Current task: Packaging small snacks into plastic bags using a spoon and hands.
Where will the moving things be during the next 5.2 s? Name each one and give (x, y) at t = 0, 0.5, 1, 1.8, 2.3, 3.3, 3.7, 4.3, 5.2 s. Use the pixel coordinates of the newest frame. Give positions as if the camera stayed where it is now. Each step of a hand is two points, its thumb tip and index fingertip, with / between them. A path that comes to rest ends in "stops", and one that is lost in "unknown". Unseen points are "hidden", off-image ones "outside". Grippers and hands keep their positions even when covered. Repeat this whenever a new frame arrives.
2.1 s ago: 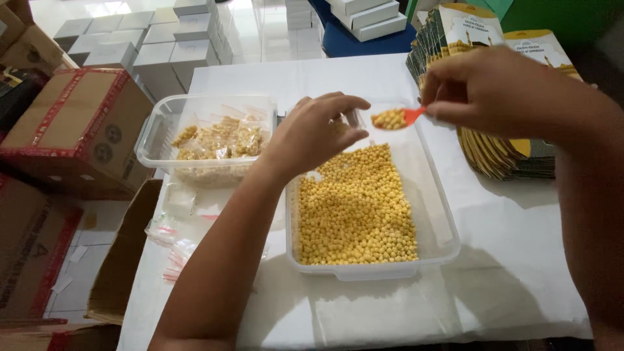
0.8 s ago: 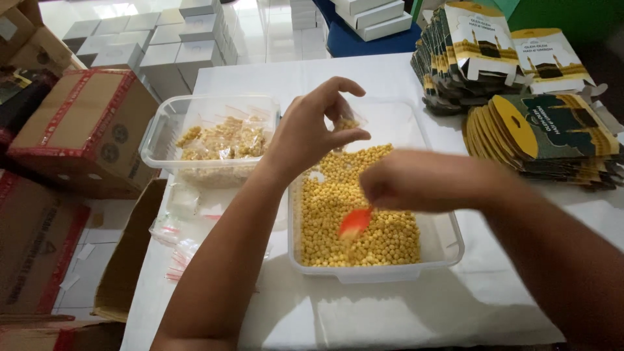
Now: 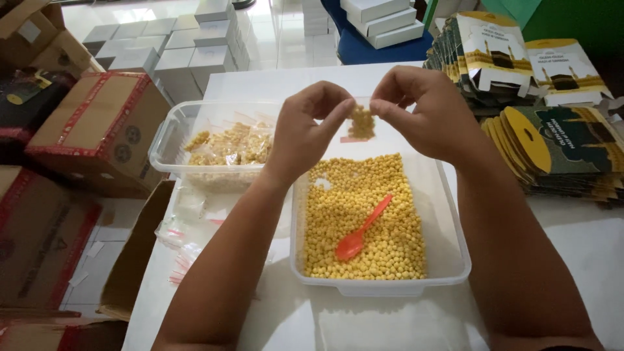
small clear zip bag: (361, 119) (362, 120) (365, 125) (355, 107) (221, 128) hidden hidden hidden hidden
small clear zip bag: hidden hidden hidden hidden hidden (206, 259) (342, 134) (353, 126) (358, 125)
left hand: (356, 102)/(353, 107) (355, 105)/(351, 109) (359, 109)/(356, 109) (359, 123)/(346, 93) (214, 119)/(204, 95) (233, 265)/(224, 257) (335, 143)/(344, 115) (342, 123)/(324, 114) (358, 109)/(348, 125)
right hand: (370, 103)/(375, 108) (371, 103)/(374, 108) (367, 108)/(368, 110) (370, 89)/(381, 98) (360, 105)/(372, 116) (362, 104)/(376, 115) (356, 151)/(361, 128) (357, 133)/(358, 132) (353, 117)/(358, 123)

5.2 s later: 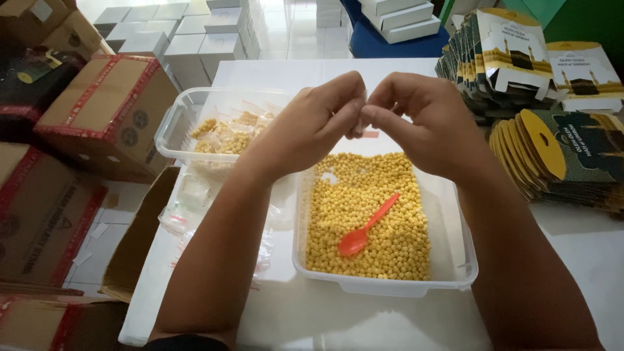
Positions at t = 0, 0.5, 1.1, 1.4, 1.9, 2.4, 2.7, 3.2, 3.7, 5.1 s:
red plastic spoon: (367, 228) (367, 228) (367, 228) (367, 228) (367, 228) (367, 228) (367, 228) (367, 228) (370, 239) (439, 120)
small clear zip bag: (365, 119) (369, 118) (373, 115) (373, 106) (373, 110) (375, 110) (377, 116) (376, 113) (366, 112) (367, 133)
left hand: (366, 102)/(355, 119) (365, 113)/(352, 118) (371, 105)/(360, 118) (379, 111)/(375, 100) (382, 121)/(381, 91) (383, 114)/(386, 89) (388, 116)/(390, 95) (385, 118)/(389, 100) (380, 123)/(376, 99) (386, 147)/(386, 125)
right hand: (361, 111)/(365, 117) (376, 114)/(381, 121) (378, 109)/(388, 111) (374, 111)/(377, 113) (370, 100)/(395, 122) (374, 97)/(399, 121) (385, 105)/(397, 121) (384, 106)/(385, 114) (377, 226)/(381, 230) (459, 116)/(460, 120)

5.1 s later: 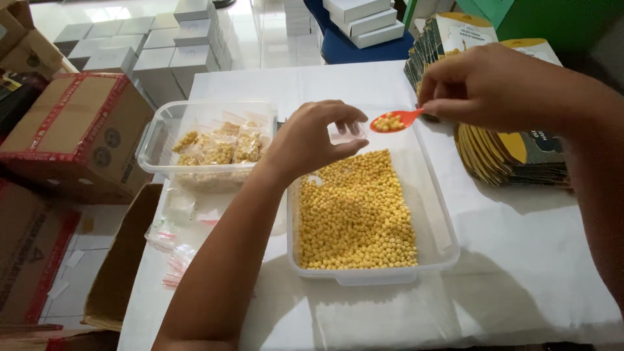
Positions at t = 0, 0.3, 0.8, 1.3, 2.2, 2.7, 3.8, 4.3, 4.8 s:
red plastic spoon: (411, 115) (399, 115) (390, 145) (352, 227) (410, 127) (398, 113) (343, 223) (366, 183) (412, 117)
small clear zip bag: (347, 132) (349, 136) (342, 119) (344, 109) (350, 128) (350, 129) (342, 116) (341, 116) (346, 129)
left hand: (366, 144)/(364, 123) (365, 149)/(365, 129) (361, 127)/(357, 106) (358, 117)/(357, 94) (362, 139)/(363, 121) (366, 145)/(366, 122) (356, 113)/(353, 92) (357, 119)/(358, 99) (362, 139)/(364, 118)
right hand: (429, 110)/(430, 114) (415, 110)/(421, 116) (415, 132)/(414, 156) (361, 213)/(370, 219) (424, 124)/(430, 131) (413, 106)/(422, 115) (358, 206)/(366, 210) (379, 175)/(385, 184) (428, 115)/(436, 118)

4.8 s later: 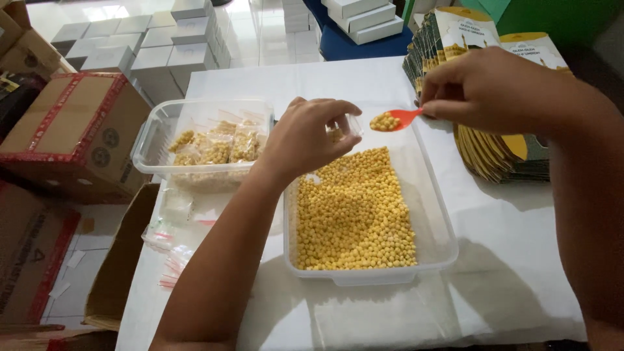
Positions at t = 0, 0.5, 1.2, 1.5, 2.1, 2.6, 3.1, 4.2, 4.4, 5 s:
red plastic spoon: (410, 115) (393, 106) (364, 204) (359, 218) stops
small clear zip bag: (343, 129) (346, 132) (345, 135) (340, 133) (350, 116) (351, 119) (350, 117) hidden hidden hidden
left hand: (359, 138)/(361, 117) (359, 141)/(358, 122) (357, 131)/(344, 121) (358, 133)/(339, 119) (349, 97)/(346, 100) (348, 101)/(345, 103) (342, 98)/(340, 102) (169, 135)/(141, 113) (162, 195)/(160, 199) (233, 282)/(230, 282)
right hand: (426, 114)/(434, 116) (409, 102)/(418, 107) (365, 194)/(371, 197) (359, 125)/(369, 130) (363, 93)/(363, 98) (351, 103)/(354, 105) (366, 98)/(368, 103) (368, 66)/(360, 103) stops

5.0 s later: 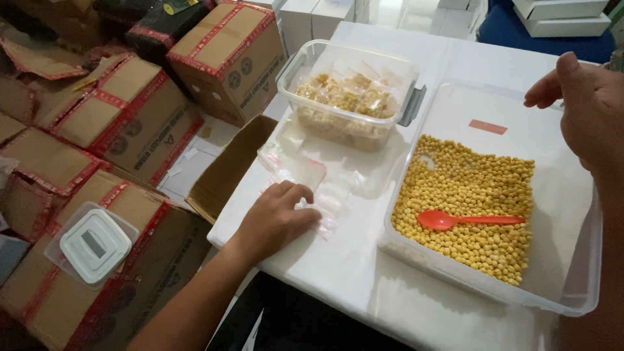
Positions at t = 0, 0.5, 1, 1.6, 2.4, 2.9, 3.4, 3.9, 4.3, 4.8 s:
red plastic spoon: (463, 219) (463, 219) (463, 219) (463, 219) (463, 219) (463, 219) (463, 219) (463, 219) (463, 219) (460, 233)
small clear zip bag: (308, 205) (385, 111) (528, 99) (524, 109) (514, 108) (525, 102) (527, 92) (533, 95) (515, 100) (514, 111)
left hand: (317, 219)/(315, 217) (409, 113)/(403, 116) (535, 93)/(546, 62) (537, 110)/(497, 103) (515, 95)/(498, 110) (525, 98)/(510, 103) (528, 120)/(564, 66) (542, 112)/(556, 73) (532, 108)/(527, 88) (519, 129)/(524, 106)
right hand: (569, 53)/(529, 99) (541, 82)/(546, 87) (534, 106)/(527, 111) (515, 102)/(529, 112) (523, 99)/(519, 116) (522, 101)/(531, 100) (540, 83)/(539, 99) (539, 85)/(555, 108) (515, 172)/(513, 185) (465, 226)/(470, 233)

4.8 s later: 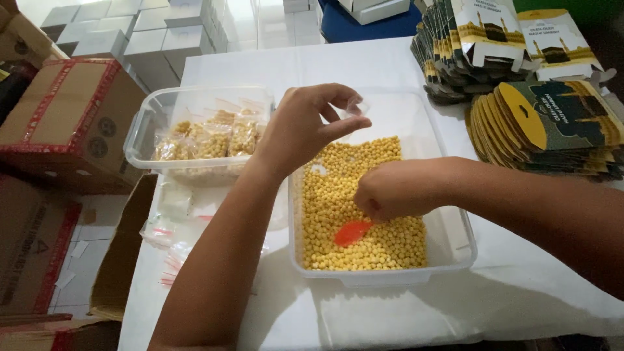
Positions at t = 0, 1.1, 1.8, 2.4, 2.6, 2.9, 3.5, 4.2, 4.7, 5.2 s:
red plastic spoon: (366, 225) (406, 142) (405, 110) (389, 115) (387, 114) (381, 118) (395, 154) (376, 196) (439, 103) (418, 100)
small clear zip bag: (355, 109) (355, 118) (348, 126) (349, 124) (347, 126) (347, 126) (348, 101) (353, 105) (359, 116) (354, 119)
left hand: (365, 123)/(361, 103) (373, 136)/(369, 114) (372, 144)/(368, 112) (372, 148)/(360, 119) (373, 143)/(361, 124) (373, 141)/(366, 118) (368, 116)/(357, 96) (372, 119)/(360, 94) (373, 136)/(365, 105) (374, 136)/(364, 108)
right hand: (368, 215)/(375, 219) (422, 137)/(434, 146) (419, 101)/(433, 109) (402, 107)/(412, 117) (404, 103)/(418, 112) (401, 113)/(407, 115) (414, 148)/(415, 165) (387, 183)/(385, 188) (454, 97)/(466, 106) (435, 98)/(441, 104)

